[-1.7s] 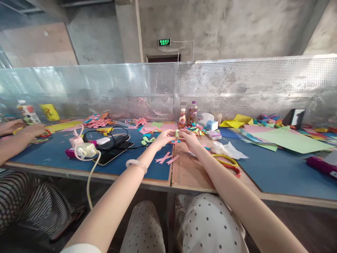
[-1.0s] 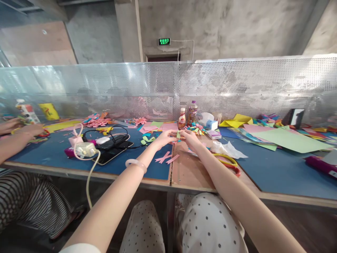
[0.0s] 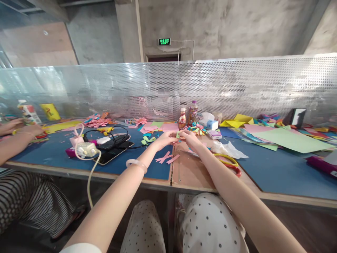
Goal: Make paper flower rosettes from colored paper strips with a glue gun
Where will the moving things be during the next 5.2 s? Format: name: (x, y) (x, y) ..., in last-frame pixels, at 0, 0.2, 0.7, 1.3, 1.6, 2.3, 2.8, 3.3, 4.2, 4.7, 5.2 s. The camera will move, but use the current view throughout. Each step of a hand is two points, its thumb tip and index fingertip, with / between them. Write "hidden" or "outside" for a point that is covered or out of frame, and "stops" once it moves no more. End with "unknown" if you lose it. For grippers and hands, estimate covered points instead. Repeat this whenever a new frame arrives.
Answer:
left hand: (181, 140)/(183, 136) (181, 140)/(182, 136) (181, 140)/(182, 138) (181, 140)/(182, 139) (181, 141)/(181, 139) (181, 142)/(182, 138) (181, 142)/(182, 138) (181, 140)/(182, 137) (174, 139)/(176, 137) (177, 140)/(178, 136) (176, 140)/(178, 137)

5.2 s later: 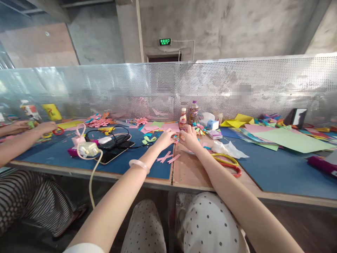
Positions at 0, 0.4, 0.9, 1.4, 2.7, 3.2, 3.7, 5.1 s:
left hand: (177, 140)/(178, 137) (175, 135)/(176, 132) (175, 136)/(175, 135) (174, 136)/(175, 135) (176, 136)/(177, 134) (176, 136)/(176, 135) (177, 136)/(177, 135) (173, 131)/(174, 133)

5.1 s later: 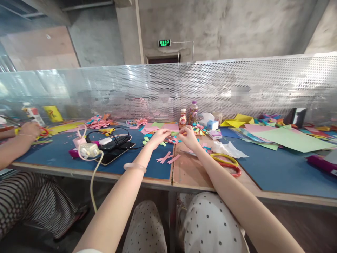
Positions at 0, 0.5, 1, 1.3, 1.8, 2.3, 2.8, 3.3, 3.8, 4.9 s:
left hand: (173, 131)/(174, 134) (173, 131)/(174, 133) (173, 131)/(175, 133) (174, 131)/(175, 134) (176, 134)/(179, 134) (179, 137)/(181, 132) (178, 134)/(180, 131) (177, 134)/(178, 132) stops
right hand: (179, 135)/(180, 135) (180, 135)/(181, 134) (179, 134)/(180, 134) (177, 133)/(178, 132) (179, 129)/(177, 132) (178, 131)/(177, 132) (177, 130)/(175, 129) (183, 126)/(181, 125) (186, 125)/(183, 127) (182, 129)/(181, 130)

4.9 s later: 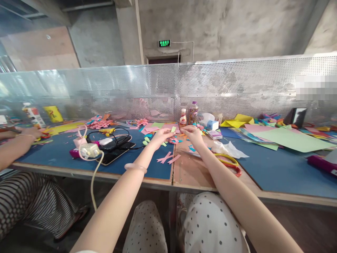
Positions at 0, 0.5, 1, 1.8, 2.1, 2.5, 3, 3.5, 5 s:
light green paper leaf: (173, 129) (174, 130) (174, 131) (175, 132) (176, 132) (177, 135) (176, 136) (177, 136) (157, 135)
left hand: (176, 134)/(176, 132) (176, 135)/(177, 134) (177, 135)/(177, 134) (177, 136)/(177, 135) (178, 137)/(178, 135) (179, 140)/(180, 137) (180, 140)/(180, 138) (180, 140)/(180, 137) (159, 137)/(158, 137)
right hand: (182, 130)/(181, 130) (183, 128)/(181, 129) (186, 126)/(184, 128) (206, 125)/(198, 126) (185, 130)/(183, 130) (177, 134)/(177, 135) (178, 134)/(178, 135) (178, 134)/(178, 135) (171, 144)/(175, 146)

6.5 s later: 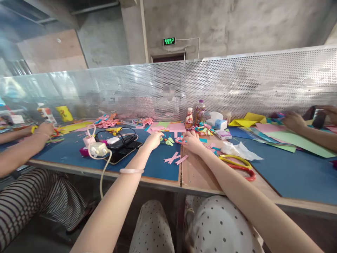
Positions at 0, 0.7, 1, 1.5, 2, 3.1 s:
pink and blue paper rosette: (181, 141) (177, 129) (170, 145) (179, 140) (178, 146) (174, 147)
pink paper ribbon strip: (170, 160) (170, 160) (170, 160) (170, 160) (167, 158) (162, 154)
left hand: (161, 139)/(165, 136) (162, 136)/(164, 135) (163, 137)/(167, 136) (170, 151)/(174, 148) (171, 159)/(173, 153) (164, 151)/(165, 151)
right hand: (183, 143)/(183, 142) (182, 138)/(179, 136) (175, 148)/(173, 147) (181, 143)/(181, 144) (179, 147)/(180, 148) (173, 149)/(173, 151)

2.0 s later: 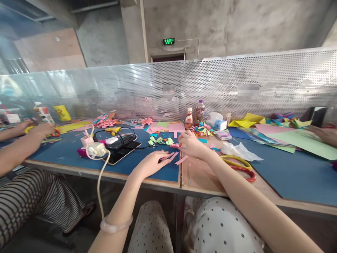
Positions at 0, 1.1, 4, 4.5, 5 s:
pink and blue paper rosette: (177, 146) (173, 148) (171, 151) stops
yellow glue gun: (113, 130) (113, 130) hidden (171, 108) (189, 116)
left hand: (170, 160)/(173, 154) (163, 151)/(164, 152) unknown
right hand: (178, 147)/(180, 148) (172, 149)/(172, 152) (174, 141)/(169, 139) (175, 106)/(166, 113) (184, 112)/(182, 114)

